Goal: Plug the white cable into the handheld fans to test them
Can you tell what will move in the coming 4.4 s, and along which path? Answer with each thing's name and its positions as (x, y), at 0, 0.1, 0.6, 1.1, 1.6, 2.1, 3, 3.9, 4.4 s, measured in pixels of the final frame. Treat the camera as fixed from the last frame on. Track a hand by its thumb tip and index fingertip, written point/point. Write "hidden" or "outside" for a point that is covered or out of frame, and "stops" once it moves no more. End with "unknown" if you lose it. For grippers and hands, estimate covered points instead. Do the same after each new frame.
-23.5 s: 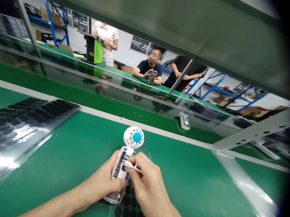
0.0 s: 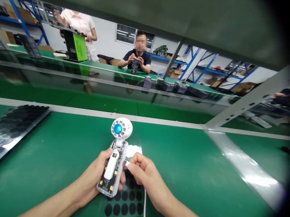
white handheld fan with clear body and blue hub: (115, 159) (116, 160) (116, 160) (120, 164) (120, 165) (120, 163) (112, 159) (109, 164) (110, 163)
white charging cable: (131, 167) (132, 166) (132, 166) (134, 168) (134, 170) (135, 169) (135, 164) (130, 147) (125, 160)
left hand: (114, 147)/(125, 168) (115, 149)/(125, 168) (114, 150)/(125, 169) (118, 155)/(123, 161) (120, 157)/(124, 162) (120, 154)/(125, 163) (118, 157)/(117, 160) (119, 176)/(119, 156) (114, 180)/(121, 159)
right hand: (127, 161)/(132, 168) (126, 161)/(131, 168) (127, 159)/(132, 169) (126, 162)/(135, 171) (126, 164)/(137, 171) (127, 163)/(135, 169) (134, 165)/(132, 166) (123, 147)/(124, 148) (121, 160)/(119, 168)

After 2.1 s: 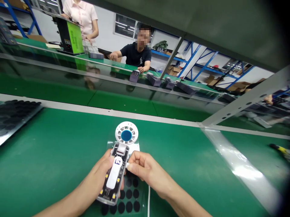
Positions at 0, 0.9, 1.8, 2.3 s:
white handheld fan with clear body and blue hub: (117, 164) (108, 160) (105, 165) (106, 164)
white charging cable: (132, 169) (133, 163) (128, 146) (122, 160)
left hand: (117, 153)/(122, 161) (115, 156)/(114, 159) (116, 176)/(117, 155) (111, 180)/(119, 159)
right hand: (125, 163)/(132, 168) (131, 164)/(129, 164) (121, 147)/(121, 148) (118, 160)/(116, 169)

